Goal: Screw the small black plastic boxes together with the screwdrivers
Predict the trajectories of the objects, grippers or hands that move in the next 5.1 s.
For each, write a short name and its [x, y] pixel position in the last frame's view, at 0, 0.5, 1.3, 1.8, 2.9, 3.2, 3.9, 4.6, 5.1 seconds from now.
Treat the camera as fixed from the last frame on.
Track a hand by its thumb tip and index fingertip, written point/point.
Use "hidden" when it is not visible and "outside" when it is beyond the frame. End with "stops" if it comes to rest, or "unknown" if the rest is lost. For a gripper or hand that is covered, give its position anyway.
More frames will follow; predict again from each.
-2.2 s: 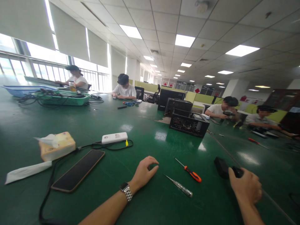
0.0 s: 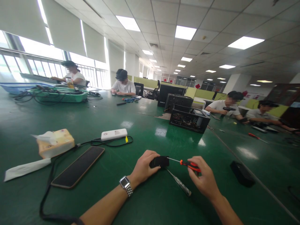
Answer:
small black plastic box: [159, 162] [158, 160] [160, 162] [158, 161] [158, 161] [158, 162] [162, 163] [169, 170] [218, 161]
orange and black screwdriver: [185, 163] [181, 169] [181, 172] [182, 167] [189, 158] stops
clear-handled tester screwdriver: [180, 182] [180, 182] [180, 182] [180, 182] [177, 170] [178, 169] [171, 175] [184, 184] [184, 184]
left hand: [158, 167]/[160, 158] [158, 165]/[159, 156] [159, 167]/[161, 158] [158, 165]/[157, 156] [156, 161]/[156, 156] [156, 162]/[156, 157] [161, 169]/[162, 159] [165, 174]/[166, 163] [161, 167]/[162, 156]
right hand: [190, 168]/[188, 163] [187, 170]/[184, 171] [184, 173]/[183, 173] [187, 169]/[186, 170] [180, 172]/[180, 177] [181, 171]/[182, 176] [171, 177]/[174, 181] [178, 180]/[176, 161] [214, 159]/[220, 159]

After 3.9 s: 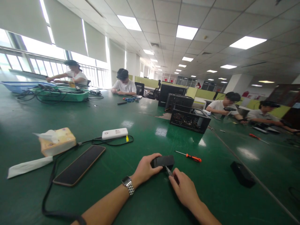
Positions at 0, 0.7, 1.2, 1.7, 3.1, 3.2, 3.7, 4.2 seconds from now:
small black plastic box: [163, 162] [170, 169] [218, 162] [220, 155] stops
small black plastic box: [243, 174] [243, 174] [243, 174] [243, 174] [243, 174] [243, 174] [167, 156] [165, 157]
clear-handled tester screwdriver: [171, 174] [184, 183] stops
left hand: [161, 169]/[162, 158] [165, 174]/[167, 162] [161, 167]/[162, 156] [161, 166]/[162, 157] [163, 169]/[164, 152] [165, 169]/[166, 151] [159, 162]/[163, 150] [158, 161]/[162, 152]
right hand: [171, 177]/[174, 181] [178, 180]/[176, 161] [215, 160]/[221, 160] [213, 160]/[214, 159] [196, 161]/[195, 156] [196, 162]/[195, 158] [198, 160]/[197, 155] [198, 162]/[196, 159]

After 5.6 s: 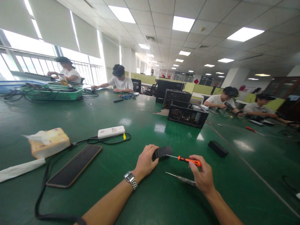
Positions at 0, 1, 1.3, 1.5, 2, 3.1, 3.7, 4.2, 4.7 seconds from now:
small black plastic box: [163, 153] [162, 155] [162, 156] [165, 158] [165, 159] [171, 164] [240, 163] stops
clear-handled tester screwdriver: [181, 179] [181, 179] [182, 169] [181, 168] [183, 166] [182, 183] stops
left hand: [156, 158]/[160, 149] [157, 158]/[158, 151] [157, 159]/[158, 152] [160, 161]/[160, 154] [161, 162]/[161, 155] [164, 166]/[166, 154] [159, 156]/[160, 151] [158, 156]/[160, 153] [159, 157]/[161, 154]
right hand: [191, 162]/[190, 159] [183, 174]/[185, 173] [181, 171]/[183, 174] [182, 170]/[183, 173] [182, 167]/[181, 168] [181, 168]/[177, 157] [234, 161]/[248, 164] [219, 154]/[229, 150] [218, 150]/[222, 149]

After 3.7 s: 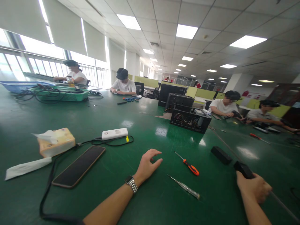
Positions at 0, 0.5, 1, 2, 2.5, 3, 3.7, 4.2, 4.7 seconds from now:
small black plastic box: [221, 155] [222, 156] [221, 156] [164, 156] [165, 156] [165, 156] [165, 156] [165, 160] [163, 160]
clear-handled tester screwdriver: [186, 187] [186, 187] [186, 187] [186, 187] [186, 187] [186, 187] [186, 187] [186, 187] [182, 178]
left hand: [161, 160]/[162, 155] [161, 160]/[162, 157] [162, 161]/[164, 158] [159, 159]/[161, 148] [161, 161]/[164, 151] [160, 160]/[163, 151] [160, 160]/[162, 151] [161, 163]/[161, 156] [160, 161]/[159, 155]
right hand: [239, 169]/[253, 173] [223, 160]/[233, 157] [222, 157]/[225, 156] [195, 165]/[191, 161] [198, 165]/[195, 160] [195, 166]/[191, 164] [192, 170]/[189, 167] [198, 167]/[199, 167] [183, 180]/[187, 188]

